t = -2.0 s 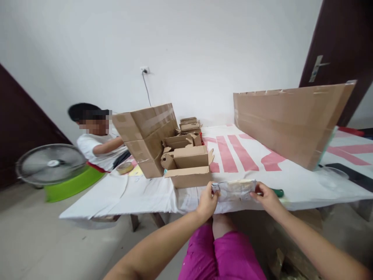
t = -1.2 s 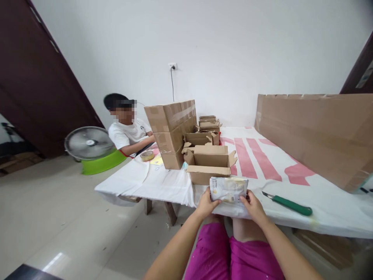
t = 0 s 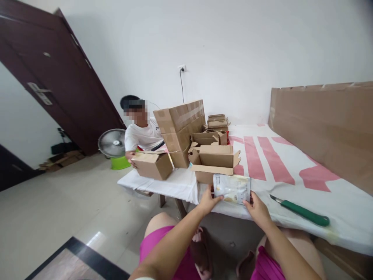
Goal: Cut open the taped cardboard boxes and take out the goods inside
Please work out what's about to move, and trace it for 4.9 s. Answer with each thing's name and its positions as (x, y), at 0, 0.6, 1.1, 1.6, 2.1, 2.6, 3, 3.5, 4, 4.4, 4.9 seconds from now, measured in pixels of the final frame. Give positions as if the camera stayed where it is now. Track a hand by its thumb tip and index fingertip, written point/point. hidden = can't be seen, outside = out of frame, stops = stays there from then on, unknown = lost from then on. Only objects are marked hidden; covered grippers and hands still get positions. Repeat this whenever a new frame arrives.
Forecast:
white plastic packet: (232, 189) (228, 186) (218, 186) (221, 187) stops
open small cardboard box: (214, 164) (214, 163) (221, 160) (220, 162) (221, 163) (219, 162) stops
green utility knife: (300, 211) (300, 211) (300, 211) (300, 211) (267, 183) (222, 169) (221, 167) (219, 166) (227, 177) (221, 161) (215, 155)
left hand: (218, 195)/(213, 186) (196, 159)/(198, 156) (202, 158)/(203, 162) (202, 159)/(202, 166) (205, 162)/(205, 162) stops
right hand: (244, 200)/(245, 192) (241, 196)/(241, 189) (231, 193)/(233, 186) (252, 191)/(253, 185) (263, 185)/(262, 178) (224, 173)/(221, 166) (222, 171)/(220, 164) (220, 169)/(218, 162) (220, 164)/(220, 164) (218, 165)/(220, 159) (217, 158)/(217, 155)

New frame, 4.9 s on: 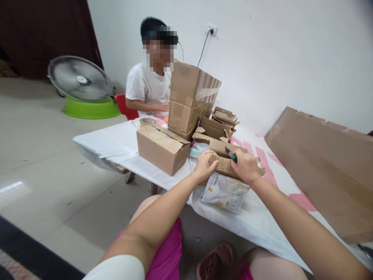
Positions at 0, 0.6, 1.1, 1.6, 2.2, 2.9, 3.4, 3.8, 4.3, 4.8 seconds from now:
open small cardboard box: (227, 163) (229, 165) (232, 164) (231, 165) (231, 165) (231, 164) (231, 163) (233, 169) (229, 165) (233, 176)
green utility knife: (233, 156) (301, 199) (325, 262) (316, 264) (323, 263) (323, 269) (323, 238) (262, 189) (255, 195) (259, 178)
left hand: (217, 162)/(218, 158) (216, 161)/(215, 158) (220, 162)/(218, 159) (219, 162)/(217, 160) (218, 163)/(218, 162) (219, 162)/(218, 160) (216, 159)/(218, 160) (219, 166)/(220, 173) (212, 149)/(209, 139) (215, 162)/(218, 165)
right hand: (234, 160)/(234, 156) (298, 202)/(297, 199) (325, 267)/(320, 262) (308, 262)/(304, 256) (315, 261)/(314, 256) (314, 266)/(312, 261) (311, 233)/(309, 230) (258, 189)/(255, 177) (255, 195)/(249, 189) (253, 182)/(253, 173)

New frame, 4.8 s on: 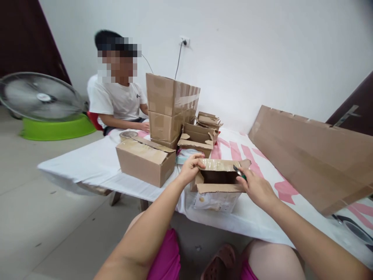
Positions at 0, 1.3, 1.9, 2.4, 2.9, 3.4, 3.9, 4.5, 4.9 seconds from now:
open small cardboard box: (219, 177) (221, 181) (220, 181) (220, 182) (220, 182) (220, 182) (221, 183) (223, 184) (223, 181)
green utility knife: (241, 174) (251, 182) (237, 183) (235, 182) (234, 183) (232, 181) (246, 197) (231, 173) (231, 168)
right hand: (238, 178)/(237, 170) (247, 183)/(239, 174) (236, 185)/(230, 175) (235, 185)/(230, 175) (233, 185)/(229, 176) (231, 183)/(228, 173) (232, 179)/(227, 174) (231, 176)/(228, 170) (229, 169)/(226, 170)

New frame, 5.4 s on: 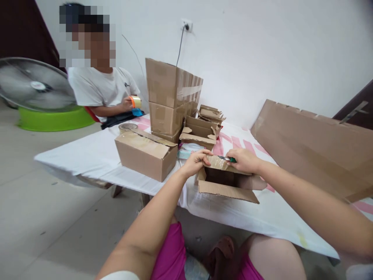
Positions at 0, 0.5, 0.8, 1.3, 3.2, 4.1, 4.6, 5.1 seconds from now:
white plastic packet: (196, 269) (196, 269) (196, 269) (196, 269) hidden (268, 157) (279, 172) (261, 172)
open small cardboard box: (226, 180) (227, 181) (227, 176) (214, 165) (226, 169) (226, 169) (226, 169) (224, 172)
green utility knife: (231, 159) (239, 151) (274, 157) (305, 237) (289, 212) stops
left hand: (206, 163)/(208, 166) (207, 165)/(209, 168) (205, 163)/(208, 165) (195, 149)/(192, 142) (227, 211)/(227, 207) (255, 150)/(245, 146) (258, 175)/(253, 159) (215, 165)/(218, 162)
right hand: (229, 163)/(228, 164) (231, 151)/(229, 152) (269, 160)/(266, 160) (309, 245)/(294, 234) (217, 245)/(217, 244) (274, 162)/(266, 155) (270, 175)/(267, 167) (262, 177)/(260, 171)

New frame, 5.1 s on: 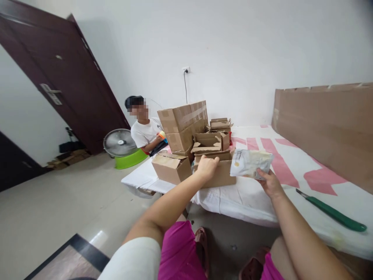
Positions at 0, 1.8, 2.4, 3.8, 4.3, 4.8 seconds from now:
white plastic packet: (251, 164) (244, 169) (224, 174) (206, 160) stops
open small cardboard box: (218, 170) (209, 150) (207, 147) stops
taped small cardboard box: (172, 168) (172, 168) (172, 168) (234, 184) (245, 184) (243, 184)
left hand: (212, 166)/(216, 163) (212, 163)/(206, 158) (216, 167)/(219, 163) (217, 171)/(212, 170) (221, 173)/(218, 165) (219, 170)/(220, 167)
right hand: (257, 169)/(258, 164) (249, 171)/(252, 169) (240, 181)/(242, 174) (255, 168)/(249, 164) (275, 166)/(264, 166) (295, 188)/(299, 189)

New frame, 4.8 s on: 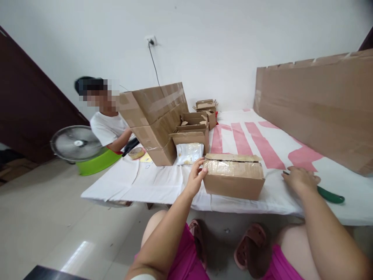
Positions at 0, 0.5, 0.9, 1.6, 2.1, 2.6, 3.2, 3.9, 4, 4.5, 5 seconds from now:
green utility knife: (319, 191) (296, 172) (272, 153) (275, 165) (276, 174) (292, 202) (292, 202) (292, 202) (292, 202) hidden hidden
taped small cardboard box: (233, 176) (233, 177) (232, 177) (230, 178) (229, 179) (229, 179) (226, 180) (228, 187) (228, 188) (225, 190) (221, 184)
left hand: (206, 168)/(207, 162) (207, 167)/(209, 162) (206, 167)/(210, 161) (206, 168)/(211, 161) (207, 167)/(211, 162) (205, 171)/(208, 169) (199, 164)/(200, 173) (212, 182)/(209, 163) (212, 185)/(209, 160) (207, 201)/(201, 157) (219, 202)/(205, 157)

